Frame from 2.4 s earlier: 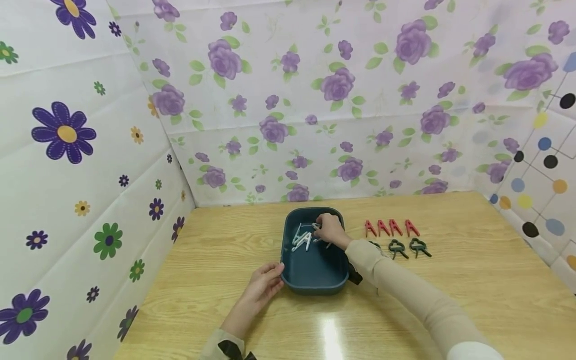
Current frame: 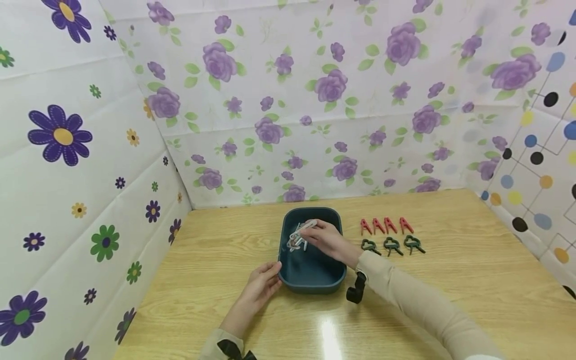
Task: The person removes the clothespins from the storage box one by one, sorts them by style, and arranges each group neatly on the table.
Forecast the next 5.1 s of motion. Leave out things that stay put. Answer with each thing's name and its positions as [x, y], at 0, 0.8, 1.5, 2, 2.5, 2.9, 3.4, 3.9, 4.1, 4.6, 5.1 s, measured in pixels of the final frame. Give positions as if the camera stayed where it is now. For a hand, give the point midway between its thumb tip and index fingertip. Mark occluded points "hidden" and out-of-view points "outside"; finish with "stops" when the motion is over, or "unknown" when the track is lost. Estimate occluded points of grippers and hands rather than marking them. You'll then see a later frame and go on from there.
blue-gray clothespin: [308, 225] [314, 228] [320, 217] [315, 205] [317, 226] [326, 216] [346, 209] [361, 211] [367, 214] [380, 234] [391, 249]
pale pink clothespin: [296, 238] [301, 243] [308, 227] [308, 214] [312, 239] [323, 226] [345, 223] [355, 220] stops
white clothespin: [301, 244] [304, 239] [308, 235] [310, 233] [313, 230] stops
right hand: [300, 225] [309, 229] [316, 217] [310, 207] [311, 229] [318, 217] [341, 207] [354, 209] [359, 213] [374, 234] [384, 252]

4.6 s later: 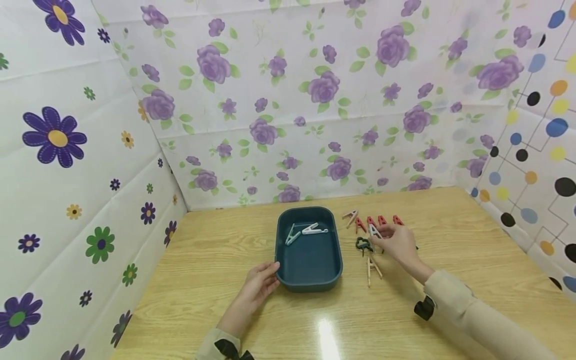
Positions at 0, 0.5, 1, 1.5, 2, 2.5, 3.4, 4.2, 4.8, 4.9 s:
blue-gray clothespin: [374, 232] [385, 247] [390, 267] stops
pale pink clothespin: [351, 217] [351, 217] [351, 217] [351, 217] [351, 217] [351, 217] [349, 215] [350, 201] [366, 209] [370, 211]
right hand: [368, 232] [378, 249] [382, 264] [383, 260] [368, 230] [356, 211] [348, 213] [343, 190] [356, 209] [360, 211]

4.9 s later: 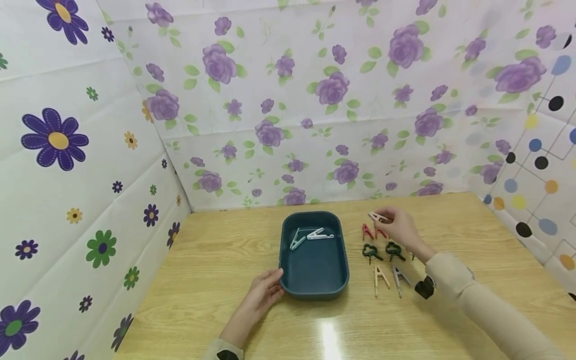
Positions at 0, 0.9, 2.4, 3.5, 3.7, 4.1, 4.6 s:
pale pink clothespin: [378, 217] [414, 264] hidden hidden [418, 274] stops
mint green clothespin: [296, 240] [296, 240] [296, 240] [296, 240] [296, 240] [295, 242] [302, 251]
right hand: [367, 217] [409, 263] [342, 226] [297, 230] [294, 234] [298, 239] [298, 247]

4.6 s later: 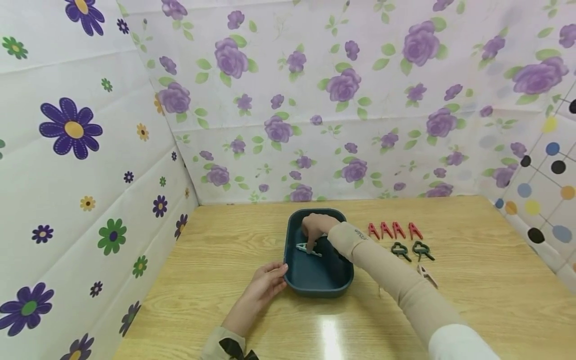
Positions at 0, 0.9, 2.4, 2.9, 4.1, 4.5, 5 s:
mint green clothespin: [307, 248] [309, 242] [347, 215] [381, 223] [448, 257] [448, 268] [445, 275]
right hand: [304, 244] [308, 243] [346, 218] [378, 224] [440, 259] [442, 268] [442, 262]

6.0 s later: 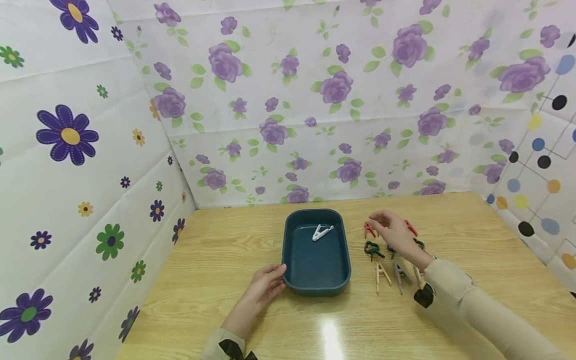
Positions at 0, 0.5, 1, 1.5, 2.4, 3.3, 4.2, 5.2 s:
white clothespin: [320, 233] [320, 233] [320, 233] [317, 234] [316, 222] [327, 218] [361, 211] [403, 215]
right hand: [364, 218] [327, 218] [312, 228] [314, 231] [313, 223] [324, 216] [357, 211] [396, 215]

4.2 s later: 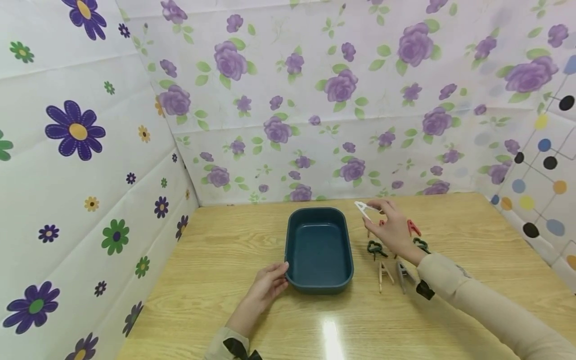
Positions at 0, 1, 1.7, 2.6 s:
white clothespin: [364, 210] [407, 214] [437, 230] [462, 261]
right hand: [360, 211] [400, 215] [430, 230] [454, 259]

